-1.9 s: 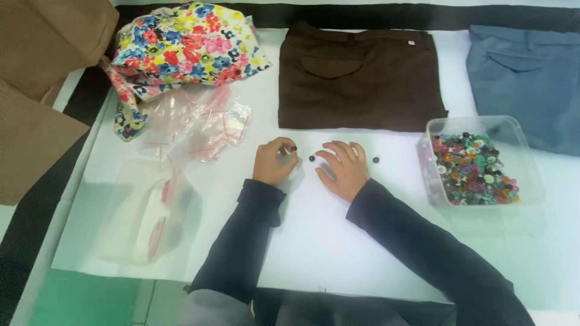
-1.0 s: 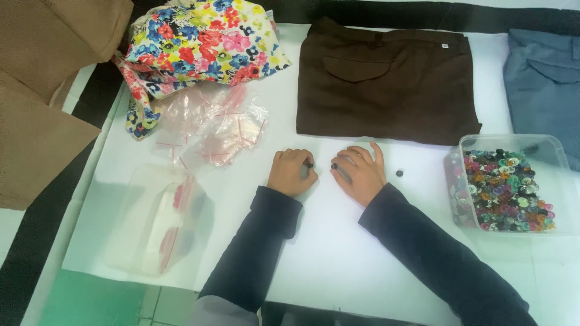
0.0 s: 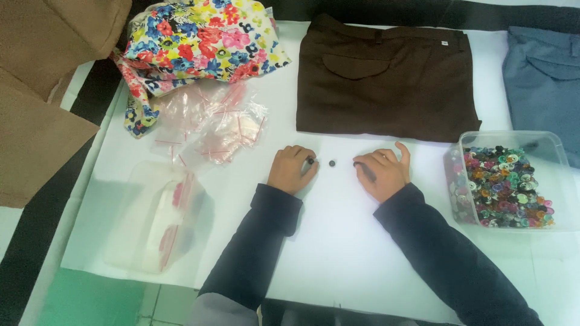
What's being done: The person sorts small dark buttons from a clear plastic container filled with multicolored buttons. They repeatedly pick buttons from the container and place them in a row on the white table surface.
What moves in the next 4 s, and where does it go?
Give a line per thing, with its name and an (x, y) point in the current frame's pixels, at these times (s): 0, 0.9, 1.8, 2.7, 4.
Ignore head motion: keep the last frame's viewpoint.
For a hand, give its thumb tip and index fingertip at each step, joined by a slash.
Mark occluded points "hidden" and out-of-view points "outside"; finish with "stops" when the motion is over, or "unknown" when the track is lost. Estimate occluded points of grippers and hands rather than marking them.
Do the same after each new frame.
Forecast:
small dark button: (311, 161) hidden (323, 167) stops
left hand: (317, 163)/(313, 159) (344, 184)/(338, 162) (502, 230)/(491, 203) (488, 207)/(482, 190) (488, 199)/(492, 179)
right hand: (357, 165)/(356, 161) (400, 178)/(401, 164) (503, 222)/(508, 192) (487, 200)/(485, 182) (540, 190)/(534, 169)

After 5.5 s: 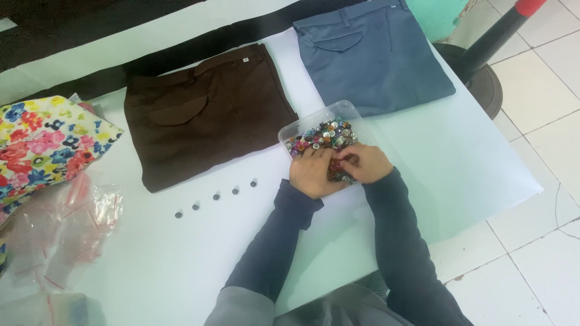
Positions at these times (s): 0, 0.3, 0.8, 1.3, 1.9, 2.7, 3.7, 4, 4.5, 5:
left hand: (346, 184)/(334, 158) (330, 182)/(328, 155) (335, 168)/(326, 155) (324, 174)/(325, 163) (334, 164)/(331, 161) (251, 211)/(246, 207) (255, 209)/(254, 204) (255, 209)/(253, 205) (258, 204)/(252, 199) (317, 161)/(317, 152)
right hand: (340, 162)/(339, 158) (337, 188)/(330, 158) (346, 150)/(342, 139) (338, 159)/(339, 151) (336, 150)/(337, 148) (256, 210)/(252, 209) (258, 209)/(254, 203) (259, 208)/(254, 204) (267, 213)/(258, 208) (332, 154)/(325, 141)

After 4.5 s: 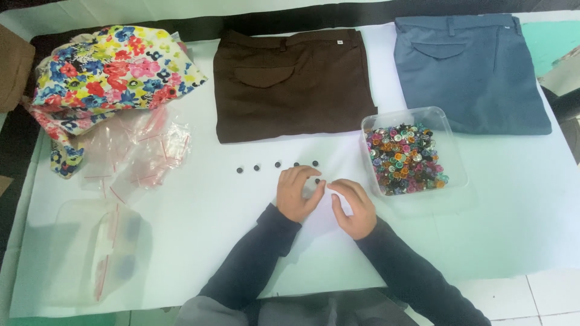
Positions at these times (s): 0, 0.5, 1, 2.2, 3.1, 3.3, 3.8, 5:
small dark button: hidden hidden hidden (393, 147) (300, 180) stops
left hand: (325, 181)/(321, 175) (384, 159)/(385, 151) (377, 153)/(379, 157) (389, 152)/(393, 147) (301, 185)/(300, 179) (296, 184)/(296, 180) (299, 190)/(300, 186) (299, 189)/(299, 179)
right hand: (333, 193)/(327, 185) (408, 156)/(404, 141) (390, 159)/(388, 150) (397, 149)/(396, 143) (312, 193)/(303, 186) (314, 186)/(307, 177) (316, 187)/(312, 179) (315, 189)/(313, 177)

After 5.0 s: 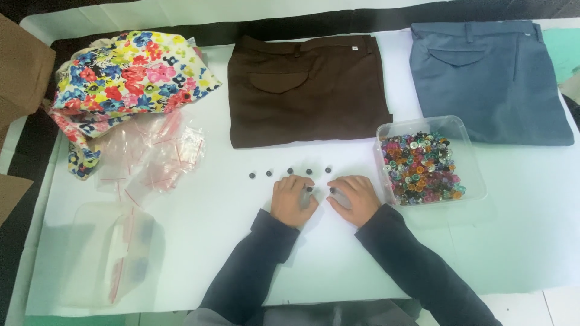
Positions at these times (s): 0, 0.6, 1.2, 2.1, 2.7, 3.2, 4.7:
small dark button: hidden hidden hidden hidden hidden (421, 157) (285, 193)
left hand: (311, 197)/(312, 187) (413, 186)/(415, 165) (397, 163)/(404, 159) (394, 162)/(399, 161) (411, 162)/(421, 150) (418, 162)/(425, 154) (287, 197)/(289, 191)
right hand: (328, 198)/(326, 186) (407, 175)/(410, 152) (408, 164)/(407, 145) (414, 165)/(409, 152) (414, 156)/(417, 148) (424, 154)/(425, 151) (308, 194)/(311, 187)

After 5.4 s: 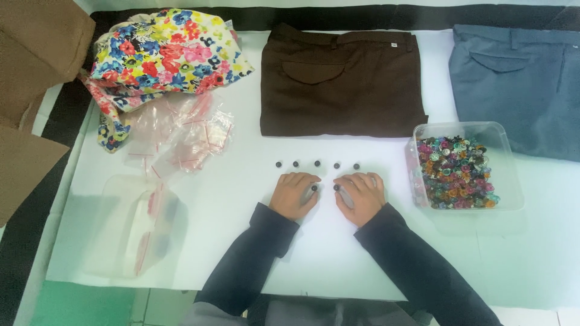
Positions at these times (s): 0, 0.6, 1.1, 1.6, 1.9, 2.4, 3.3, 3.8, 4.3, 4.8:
left hand: (316, 193)/(318, 182) (391, 183)/(397, 165) (437, 182)/(447, 156) (431, 174)/(435, 153) (431, 176)/(426, 164) (437, 172)/(446, 142) (433, 171)/(435, 155) (437, 171)/(436, 166) (436, 180)/(439, 167) (442, 168)/(450, 162)
right hand: (334, 195)/(336, 183) (403, 189)/(407, 176) (447, 171)/(455, 149) (446, 168)/(452, 150) (450, 170)/(448, 165) (468, 157)/(463, 142) (486, 162)/(475, 145) (463, 176)/(465, 174) (457, 175)/(459, 170) (481, 167)/(471, 160)

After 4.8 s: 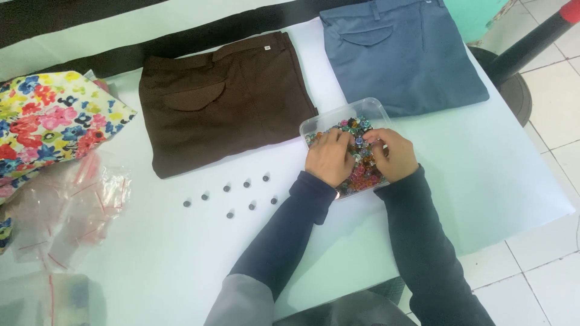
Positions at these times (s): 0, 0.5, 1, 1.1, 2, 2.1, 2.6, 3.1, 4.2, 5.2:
small dark button: hidden hidden hidden hidden hidden hidden hidden (334, 158) (214, 217) (212, 219)
left hand: (346, 153)/(350, 144) (352, 165)/(349, 154) (353, 166)/(347, 157) (352, 161)/(346, 157) (350, 164)/(346, 159) (350, 163)/(345, 158) (355, 162)/(351, 154) (331, 163)/(332, 154) (216, 222)/(215, 215) (216, 226)/(216, 217)
right hand: (376, 141)/(365, 137) (360, 178)/(357, 156) (359, 163)/(359, 156) (365, 155)/(364, 150) (363, 164)/(360, 157) (362, 160)/(360, 148) (356, 155)/(363, 150) (335, 158)/(339, 160) (231, 221)/(228, 212) (234, 216)/(232, 205)

